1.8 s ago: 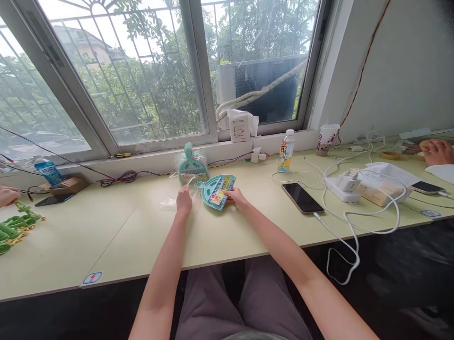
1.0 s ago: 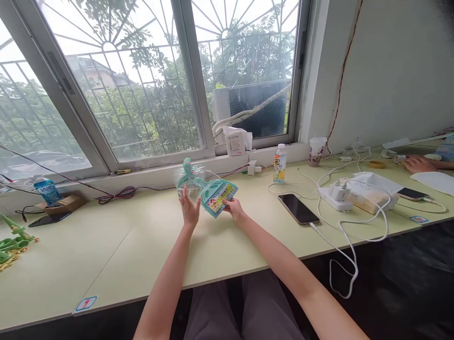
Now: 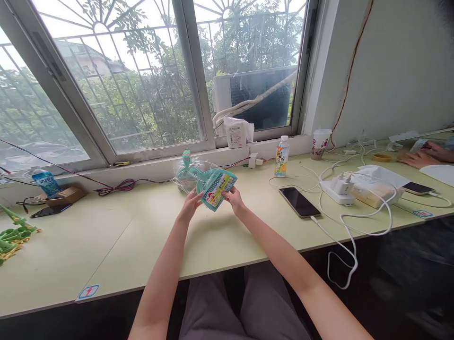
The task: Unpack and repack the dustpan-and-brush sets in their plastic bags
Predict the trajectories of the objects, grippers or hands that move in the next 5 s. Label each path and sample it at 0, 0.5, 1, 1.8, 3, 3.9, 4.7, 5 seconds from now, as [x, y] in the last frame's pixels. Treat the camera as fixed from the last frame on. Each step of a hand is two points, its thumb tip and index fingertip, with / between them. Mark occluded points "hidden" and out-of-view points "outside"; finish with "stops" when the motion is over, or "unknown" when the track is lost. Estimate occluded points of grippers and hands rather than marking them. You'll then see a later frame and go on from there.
left hand: [204, 192]/[204, 185] [206, 194]/[206, 186] [207, 193]/[205, 185] [207, 193]/[206, 186] [202, 190]/[203, 187] [206, 191]/[209, 189] [210, 191]/[216, 188] [204, 186]/[211, 183]

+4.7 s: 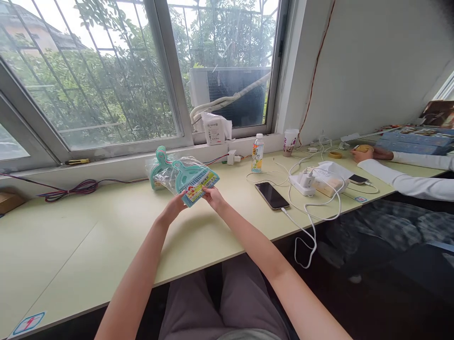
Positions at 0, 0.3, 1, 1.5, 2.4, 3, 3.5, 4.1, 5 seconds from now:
clear plastic bag: [179, 174] [180, 172] [181, 173] [181, 175] [185, 176] [185, 177] [183, 176] [188, 178] [189, 179]
left hand: [187, 190]/[193, 187] [180, 185]/[188, 182] [192, 193]/[190, 185] [189, 192]/[190, 187] [192, 197]/[191, 187] [192, 197]/[190, 187] [188, 195]/[186, 186] [194, 196]/[197, 189] [193, 193]/[195, 187]
right hand: [201, 186]/[203, 182] [202, 185]/[204, 181] [200, 186]/[203, 184] [199, 187]/[202, 184] [210, 182]/[211, 183] [210, 182]/[210, 183] [202, 184]/[203, 181] [201, 188]/[207, 183] [200, 189]/[206, 184]

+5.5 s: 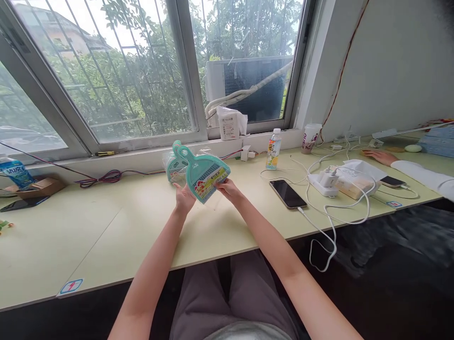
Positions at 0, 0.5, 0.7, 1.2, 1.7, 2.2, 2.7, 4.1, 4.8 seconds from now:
clear plastic bag: [200, 173] [200, 174] [204, 174] [206, 176] [206, 177] [206, 178] [207, 179] [202, 183] [203, 184]
left hand: [176, 179]/[197, 173] [181, 178]/[198, 175] [191, 177]/[204, 178] [205, 188]/[206, 183] [206, 189]/[207, 183] [206, 189]/[207, 183] [205, 189]/[209, 185] [197, 189]/[199, 185] [199, 193]/[203, 190]
right hand: [213, 185]/[214, 178] [211, 185]/[214, 179] [214, 184]/[218, 179] [215, 185]/[217, 180] [216, 186]/[218, 180] [215, 187]/[218, 181] [216, 186]/[218, 184] [226, 183]/[218, 173] [220, 184]/[221, 183]

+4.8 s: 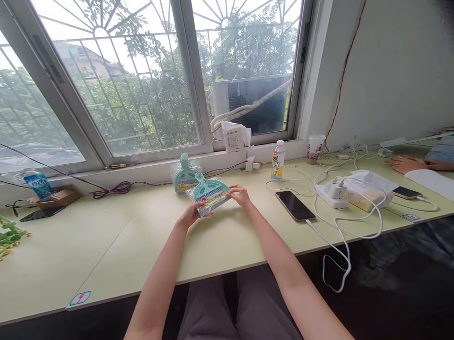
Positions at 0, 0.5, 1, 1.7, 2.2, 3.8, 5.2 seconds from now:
teal dustpan: [210, 194] [212, 193] [215, 195] [220, 187] [214, 187] [187, 180] [188, 181]
teal hand brush: [209, 190] [210, 189] [213, 191] [220, 183] [214, 184] [186, 177] [188, 177]
colorful paper label: [213, 200] [215, 199] [216, 201] [221, 194] [215, 196] [188, 187] [189, 187]
clear plastic bag: [209, 195] [211, 194] [213, 196] [220, 186] [214, 186] [186, 179] [188, 179]
left hand: [205, 203]/[209, 201] [210, 204]/[212, 200] [211, 212]/[212, 204] [210, 199]/[211, 197] [203, 199]/[199, 191] [174, 196]/[168, 191] [181, 204]/[185, 203]
right hand: [225, 194]/[226, 194] [227, 192]/[228, 192] [227, 196]/[228, 190] [231, 191]/[231, 191] [225, 192]/[225, 191] [200, 192]/[205, 183] [211, 201]/[206, 203]

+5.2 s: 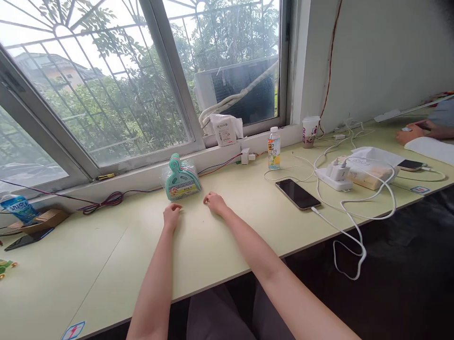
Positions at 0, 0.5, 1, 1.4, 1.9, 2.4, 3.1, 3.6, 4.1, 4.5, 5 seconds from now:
teal dustpan: [182, 183] [183, 180] [204, 197] [192, 192] [198, 189] [198, 186] [200, 199] [213, 191] [207, 198] [212, 204] [218, 213]
teal hand brush: [182, 179] [182, 176] [203, 193] [190, 189] [196, 186] [195, 183] [198, 196] [210, 187] [206, 195] [211, 201] [213, 208]
colorful paper label: [184, 190] [185, 188] [203, 204] [196, 197] [203, 194] [204, 192] [209, 201] [216, 195] [237, 186] [261, 186] [261, 186]
clear plastic bag: [182, 181] [183, 178] [203, 196] [191, 191] [197, 188] [197, 186] [192, 193] [166, 208] [145, 216] stops
left hand: [177, 209]/[182, 207] [175, 196]/[169, 197] [193, 208]/[190, 204] [188, 207]/[183, 201] [195, 207]/[192, 197] [194, 207]/[191, 195] [176, 197]/[181, 199] [141, 216]/[127, 215] [200, 197]/[197, 195] [205, 200]/[205, 199] [203, 197]/[205, 203]
right hand: [209, 202]/[204, 204] [210, 200]/[205, 200] [207, 202]/[201, 202] [193, 210]/[193, 214] [208, 196]/[209, 196] [208, 197]/[210, 191] [208, 199]/[212, 195] [219, 192]/[223, 191] [240, 183]/[231, 185] [238, 182]/[241, 180] [216, 192]/[214, 199]

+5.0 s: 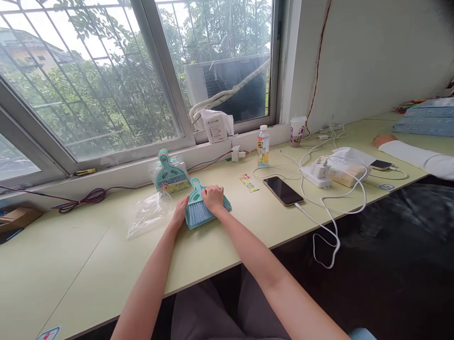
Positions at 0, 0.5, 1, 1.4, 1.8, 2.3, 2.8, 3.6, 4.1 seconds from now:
teal dustpan: [206, 210] [191, 209] [187, 209] [198, 205] [215, 203] [211, 204] [211, 202] [189, 199] [185, 201]
teal hand brush: [201, 205] [211, 194] [229, 198] [218, 194] [214, 200] [211, 202] [211, 199] [187, 196] [185, 199]
left hand: [190, 195]/[194, 200] [176, 206]/[178, 206] [169, 207]/[170, 209] [185, 205]/[185, 211] [191, 204]/[193, 199] [187, 206]/[195, 204] [188, 208]/[194, 208] [178, 197]/[179, 195] [175, 201]/[175, 198]
right hand: [204, 189]/[203, 196] [218, 179]/[216, 186] [219, 194]/[221, 190] [212, 190]/[214, 190] [205, 200]/[207, 198] [200, 203]/[203, 202] [202, 203]/[203, 202] [227, 183]/[235, 176] [229, 185]/[237, 179]

